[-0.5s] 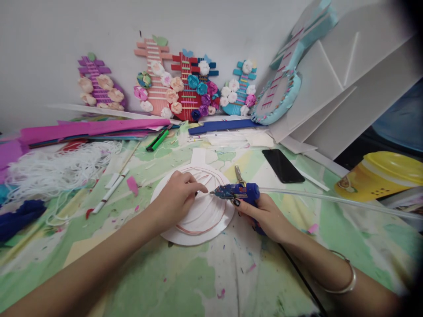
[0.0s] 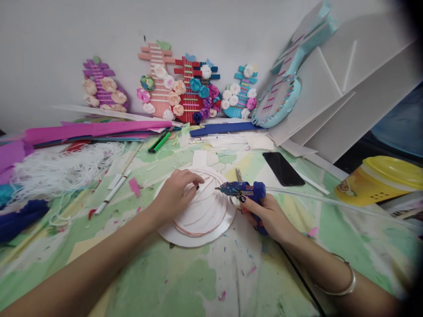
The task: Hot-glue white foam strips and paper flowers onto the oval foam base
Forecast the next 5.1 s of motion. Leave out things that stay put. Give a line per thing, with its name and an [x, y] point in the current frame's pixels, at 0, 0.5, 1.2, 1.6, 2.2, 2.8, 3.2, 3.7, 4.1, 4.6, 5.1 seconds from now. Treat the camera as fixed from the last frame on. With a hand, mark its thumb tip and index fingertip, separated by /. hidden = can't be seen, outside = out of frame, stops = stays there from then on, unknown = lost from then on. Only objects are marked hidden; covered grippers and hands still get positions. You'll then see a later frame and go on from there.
blue hot glue gun: [246, 190] [242, 176] [236, 178] [234, 180] [229, 188] [232, 184] [236, 181] [239, 180] [241, 178] stops
left hand: [194, 187]/[203, 185] [200, 189]/[203, 191] [198, 188]/[201, 191] [197, 188]/[202, 191] [196, 188]/[201, 191] [195, 189]/[203, 191] [196, 190]/[204, 190] [198, 186]/[206, 193] [199, 186]/[205, 191] [190, 179]/[201, 180] [192, 184]/[198, 184]
right hand: [240, 197]/[245, 212] [235, 182]/[243, 200] [228, 185]/[240, 202] [228, 188]/[240, 203] [223, 197]/[235, 209] [225, 192]/[243, 207] [229, 188]/[245, 206] [233, 185]/[245, 203] [234, 185]/[243, 202] stops

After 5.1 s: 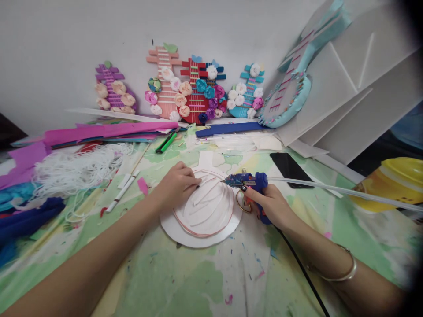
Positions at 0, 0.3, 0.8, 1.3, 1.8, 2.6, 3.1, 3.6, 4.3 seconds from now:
left hand: [199, 184]/[204, 185] [198, 184]/[203, 188] [196, 185]/[201, 185] [215, 198]/[225, 192] [217, 197]/[227, 188] [217, 196]/[224, 191] [217, 195]/[223, 192] [215, 196]/[224, 191] [216, 193]/[223, 190]
right hand: [243, 189]/[248, 205] [244, 188]/[248, 205] [244, 187]/[248, 204] [248, 184]/[252, 200] [248, 185]/[254, 202] [244, 188]/[252, 207] [244, 188]/[257, 208] stops

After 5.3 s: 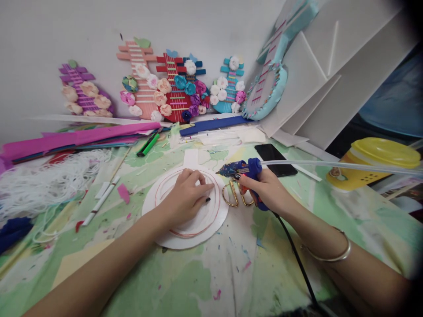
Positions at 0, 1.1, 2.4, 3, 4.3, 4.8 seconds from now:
blue hot glue gun: [244, 169] [243, 174] [241, 179] [242, 177] [241, 184] [231, 201]
left hand: [205, 195]/[216, 189] [207, 199]/[211, 189] [208, 197]/[214, 186] [209, 198]/[213, 197] [195, 210]/[202, 210] [189, 210]/[194, 213]
right hand: [238, 176]/[243, 190] [238, 182]/[246, 197] [236, 185]/[252, 199] [236, 183]/[250, 197] [238, 193]/[248, 208] [230, 211]/[241, 225]

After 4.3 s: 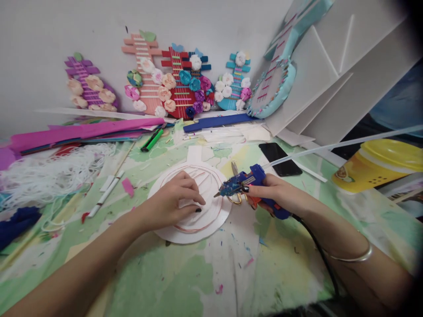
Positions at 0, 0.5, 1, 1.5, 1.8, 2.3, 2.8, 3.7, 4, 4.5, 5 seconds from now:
blue hot glue gun: [246, 181] [236, 198] [232, 202] [239, 195] [243, 191] [245, 191] [245, 190] [245, 188] [245, 189] [244, 188] [248, 183]
left hand: [199, 206]/[206, 206] [193, 206]/[198, 209] [195, 206]/[198, 209] [194, 206]/[200, 208] [199, 205]/[210, 206] [202, 207]/[210, 210] [199, 207]/[210, 212] [192, 211]/[208, 215] [192, 211]/[207, 216] [193, 212]/[207, 217] [198, 211]/[208, 214]
right hand: [243, 190]/[252, 206] [234, 208]/[245, 222] [228, 214]/[235, 220] [236, 208]/[244, 212] [241, 202]/[249, 210] [241, 201]/[251, 209] [241, 201]/[252, 209] [242, 199]/[252, 209] [241, 199]/[254, 210] [240, 199]/[252, 210] [243, 193]/[249, 203]

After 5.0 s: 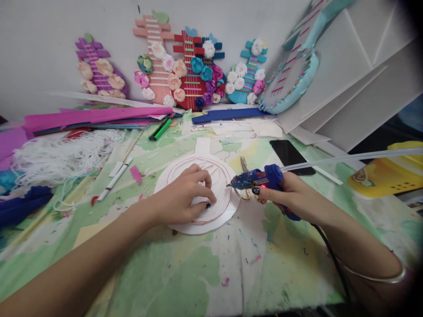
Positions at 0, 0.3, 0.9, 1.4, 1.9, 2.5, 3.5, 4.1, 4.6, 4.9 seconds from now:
blue hot glue gun: [260, 179] [265, 171] [277, 161] [277, 161] [276, 162] [275, 162] [251, 191] [250, 192] [256, 184] [258, 180]
left hand: [206, 203]/[216, 207] [208, 199]/[223, 193] [219, 207]/[224, 183] [222, 210]/[227, 185] [214, 190]/[224, 186] [215, 195]/[222, 194] [213, 194]/[222, 196] [212, 194]/[221, 196] [207, 196]/[220, 196] [204, 198]/[220, 197]
right hand: [255, 189]/[260, 199] [259, 182]/[267, 193] [268, 171]/[270, 182] [268, 171]/[270, 182] [267, 171]/[270, 182] [266, 171]/[270, 182] [248, 203]/[261, 210] [247, 204]/[256, 211] [252, 195]/[263, 204] [255, 190]/[260, 199]

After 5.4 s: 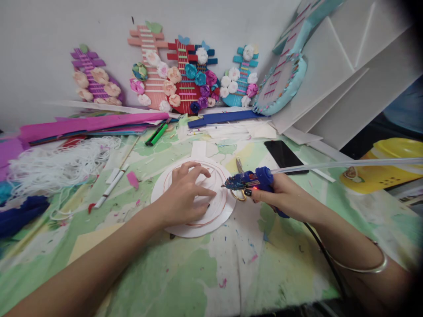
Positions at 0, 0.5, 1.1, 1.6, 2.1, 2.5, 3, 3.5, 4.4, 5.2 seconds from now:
blue hot glue gun: [252, 180] [262, 167] [270, 165] [266, 166] [268, 165] [269, 166] [269, 166] [266, 167] [264, 170] [265, 171]
left hand: [203, 202]/[217, 200] [202, 203]/[217, 197] [176, 171]/[183, 169] [180, 132]/[179, 129] [179, 132]/[181, 131] [169, 161]/[183, 164] [161, 169]/[168, 169] [182, 167]/[184, 166] [142, 182]/[160, 161] [143, 176]/[158, 168]
right hand: [247, 191]/[253, 198] [254, 175]/[262, 187] [261, 171]/[264, 187] [258, 172]/[264, 189] [258, 175]/[264, 189] [259, 176]/[264, 190] [259, 176]/[270, 191] [258, 176]/[264, 189] [255, 180]/[262, 192] [256, 183]/[266, 196]

